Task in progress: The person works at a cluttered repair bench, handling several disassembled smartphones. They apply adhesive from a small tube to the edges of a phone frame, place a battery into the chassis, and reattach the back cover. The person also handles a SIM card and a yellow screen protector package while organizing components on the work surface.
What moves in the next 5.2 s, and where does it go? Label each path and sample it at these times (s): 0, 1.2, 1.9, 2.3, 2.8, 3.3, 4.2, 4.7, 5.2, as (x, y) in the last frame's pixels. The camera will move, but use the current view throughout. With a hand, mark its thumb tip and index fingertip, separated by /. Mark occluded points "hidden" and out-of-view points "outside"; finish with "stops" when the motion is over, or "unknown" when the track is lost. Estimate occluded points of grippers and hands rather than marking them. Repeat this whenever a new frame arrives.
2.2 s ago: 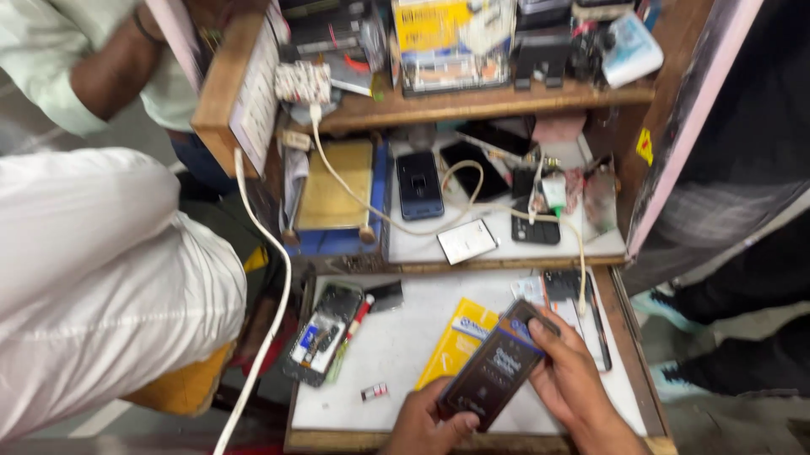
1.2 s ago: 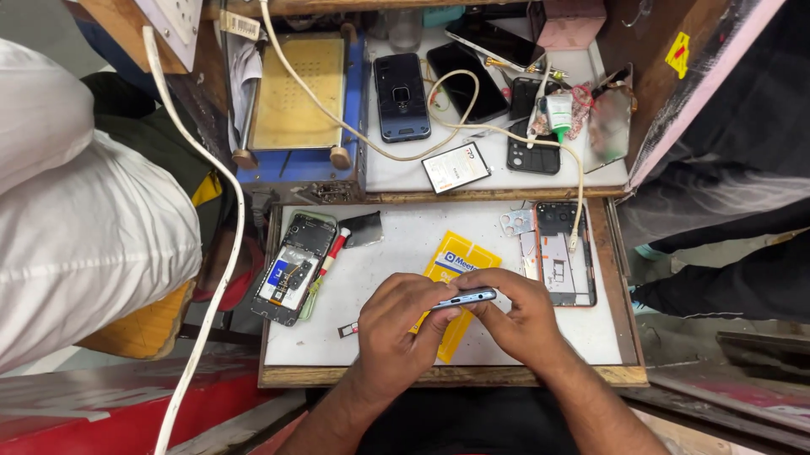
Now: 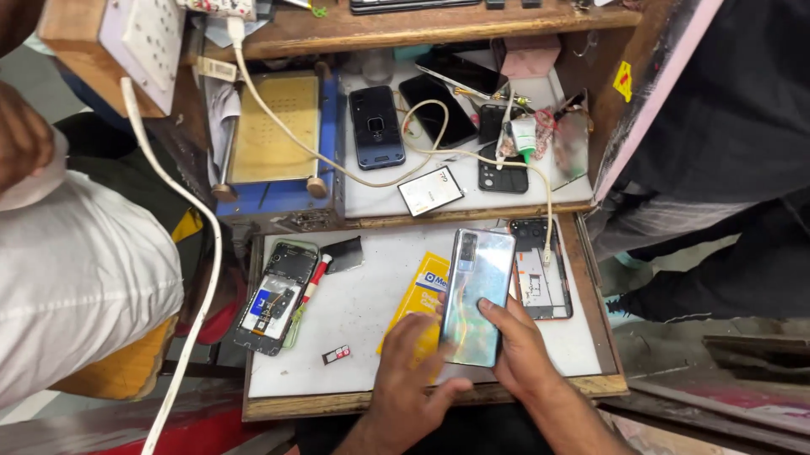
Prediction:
light blue smartphone body: (477, 297) (459, 311) (480, 309) (451, 294) (446, 298) (444, 299) (439, 302) (438, 303) (440, 292)
replacement display with yellow backing: hidden (468, 311) (480, 309) (451, 296) (446, 301) (444, 300) (439, 302) (438, 303) (440, 292)
SIM tray with red SIM card: (337, 354) (337, 354) hidden hidden (379, 285) (406, 274) (389, 276) (389, 274) (387, 266)
left hand: (464, 376)/(448, 342) (452, 367)/(444, 338) (342, 355)/(334, 342) (350, 363)/(340, 362) (378, 288)/(379, 278) (400, 273)/(406, 264) (398, 276)/(401, 277) (387, 265)/(397, 269) (381, 255)/(387, 260)
right hand: (483, 302)/(463, 286) (490, 302)/(499, 256) (473, 309)/(460, 288) (455, 302)/(443, 278) (447, 307)/(434, 280) (446, 306)/(432, 282) (440, 308)/(428, 280) (439, 308)/(425, 281) (441, 301)/(428, 273)

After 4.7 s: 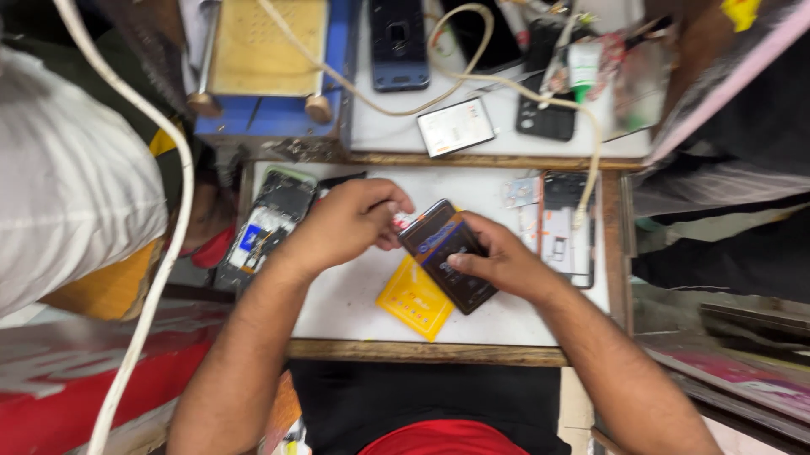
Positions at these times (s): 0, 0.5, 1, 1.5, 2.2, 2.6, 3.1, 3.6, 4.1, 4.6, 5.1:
light blue smartphone body: (449, 257) (454, 246) (446, 248) (444, 246) (459, 257) (462, 257) (460, 259) (466, 256) (464, 265) (423, 237) (435, 267)
replacement display with yellow backing: (449, 257) (454, 246) (446, 248) (444, 246) (459, 257) (462, 257) (460, 259) (466, 256) (464, 266) (446, 280) (427, 294)
SIM tray with red SIM card: (401, 221) (393, 207) (389, 204) (391, 204) (410, 220) (399, 208) (405, 211) hidden hidden hidden hidden
left hand: (399, 209)/(409, 215) (391, 194)/(397, 200) (386, 197)/(394, 195) (391, 190)/(397, 171) (412, 206)/(415, 200) (414, 219)/(415, 199) (412, 219)/(409, 196) (422, 235)/(419, 219) (428, 249)/(423, 229) (428, 255)/(384, 194) (386, 292)/(379, 269)
right hand: (450, 263)/(437, 230) (454, 256)/(442, 222) (446, 256)/(437, 221) (447, 255)/(440, 223) (455, 261)/(445, 228) (458, 261)/(450, 228) (458, 263)/(451, 228) (461, 262)/(453, 230) (482, 276)/(450, 239) (462, 274)/(438, 234) (480, 259)/(418, 273)

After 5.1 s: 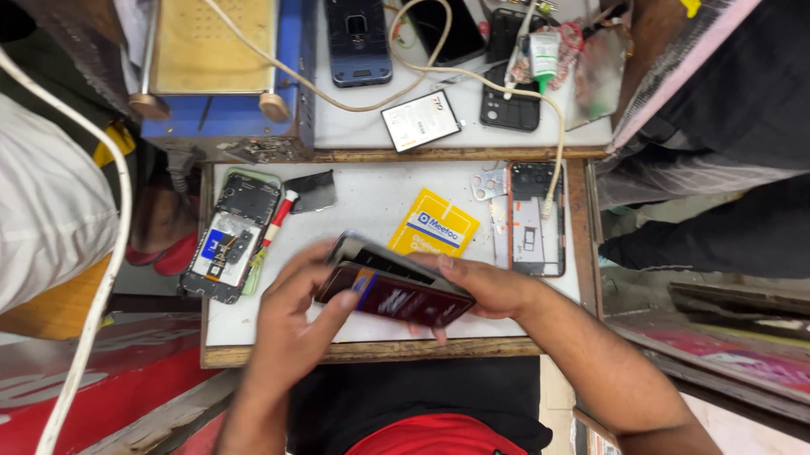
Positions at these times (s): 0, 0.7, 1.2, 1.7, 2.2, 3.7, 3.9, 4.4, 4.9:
light blue smartphone body: (402, 268) (349, 280) (386, 281) (390, 271) (397, 278) (364, 289) (356, 287) (352, 281) (339, 281)
replacement display with yellow backing: (396, 296) (340, 290) (378, 285) (438, 271) (476, 275) (473, 276) (469, 280) (457, 281) (443, 279)
yellow Meetoo package: (430, 236) (409, 263) (424, 297) (406, 274) (406, 274) (406, 274) (406, 274) (406, 274) (449, 285)
left hand: (354, 297)/(345, 274) (286, 292)/(295, 283) (336, 280)/(345, 281) (348, 294)/(331, 255) (384, 312)/(395, 248) (352, 328)/(361, 269) (346, 327)/(353, 268) (331, 320)/(345, 266) (331, 321)/(345, 259)
right hand: (446, 257)/(387, 274) (422, 290)/(408, 236) (410, 323)/(395, 264) (424, 314)/(450, 229) (445, 318)/(496, 229) (437, 319)/(506, 225) (461, 309)/(515, 226) (502, 301)/(517, 251) (442, 320)/(403, 249)

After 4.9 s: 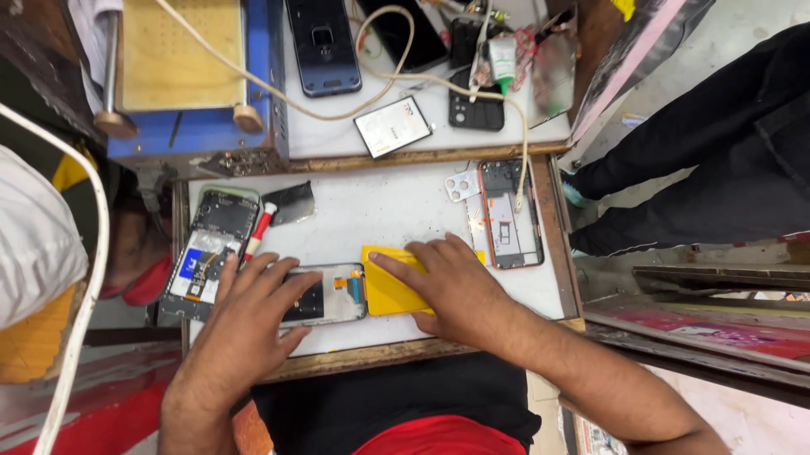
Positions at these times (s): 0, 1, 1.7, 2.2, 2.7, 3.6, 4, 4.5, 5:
light blue smartphone body: (314, 294) (363, 267) (366, 272) (356, 271) stops
replacement display with yellow backing: (418, 279) (465, 257) (471, 261) stops
yellow Meetoo package: (421, 279) (473, 260) stops
white glue tube with green nozzle: (502, 61) (502, 61) (502, 61) (502, 61) (502, 61) (431, 121) (390, 156) (361, 335) (291, 299)
left hand: (308, 334)/(317, 270) (360, 303)/(368, 243) (348, 286)/(341, 262) (239, 282)/(234, 293) (302, 223)/(292, 224) (488, 44)/(505, 19) (390, 186)/(383, 142) (372, 367)/(376, 306) (295, 298)/(298, 290)
right hand: (421, 319)/(375, 254) (472, 293)/(447, 224) (464, 304)/(445, 248) (368, 364)/(351, 320) (394, 360)/(398, 355) (407, 345)/(408, 341) (436, 335)/(429, 343) (417, 306)/(412, 301) (423, 244)/(419, 233)

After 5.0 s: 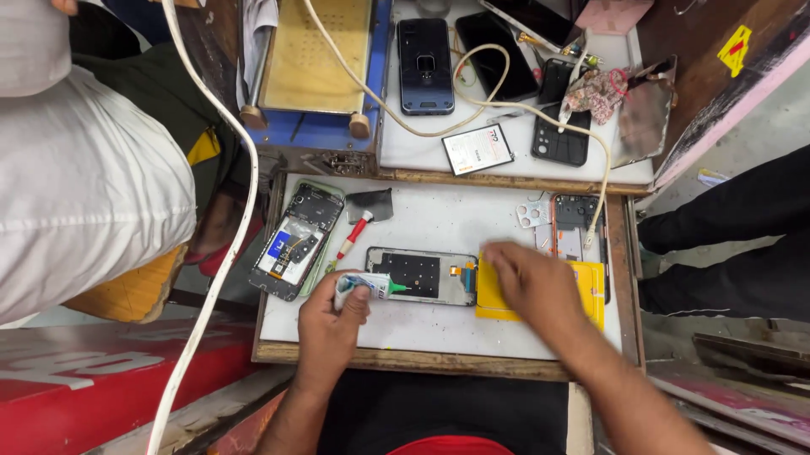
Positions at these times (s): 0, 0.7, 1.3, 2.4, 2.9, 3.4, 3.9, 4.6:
white glue tube with green nozzle: (364, 287) (348, 302) (401, 290) (462, 260) (461, 258) (456, 258) (443, 259) (418, 261)
left hand: (366, 288)/(367, 281) (330, 290)/(356, 299) (386, 279)/(403, 282) (446, 274)/(447, 251) (446, 273)/(447, 250) (442, 274)/(441, 251) (429, 275)/(427, 253) (405, 275)/(404, 254)
right hand: (491, 259)/(488, 248) (475, 288)/(469, 272) (441, 349)/(436, 321) (438, 356)/(439, 329) (436, 358)/(440, 327) (434, 355)/(438, 328) (434, 349)/(438, 314) (434, 348)/(435, 309)

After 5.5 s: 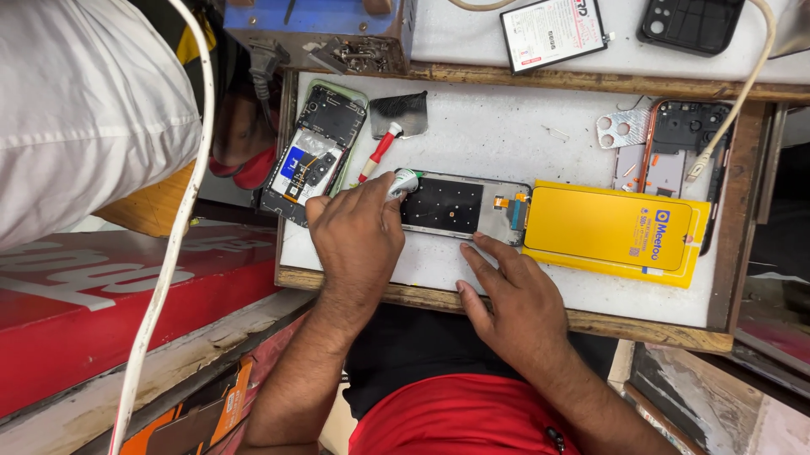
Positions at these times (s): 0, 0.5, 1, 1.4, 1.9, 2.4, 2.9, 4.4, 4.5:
white glue tube with green nozzle: (402, 185) (389, 183) (378, 181) (380, 186) (380, 206) (491, 237) (493, 236) (453, 238) (452, 237)
left hand: (393, 200)/(387, 175) (383, 199)/(374, 176) (375, 199)/(360, 176) (379, 207)/(362, 180) (393, 215)/(381, 189) (497, 248)/(494, 222) (492, 244)/(492, 223) (452, 244)/(450, 224) (449, 244)/(447, 223)
right hand: (462, 289)/(468, 248) (460, 290)/(466, 249) (458, 290)/(465, 249) (458, 291)/(466, 250) (489, 319)/(495, 322) (470, 325)/(483, 320) (468, 309)/(473, 294) (464, 309)/(469, 265) (463, 309)/(469, 266)

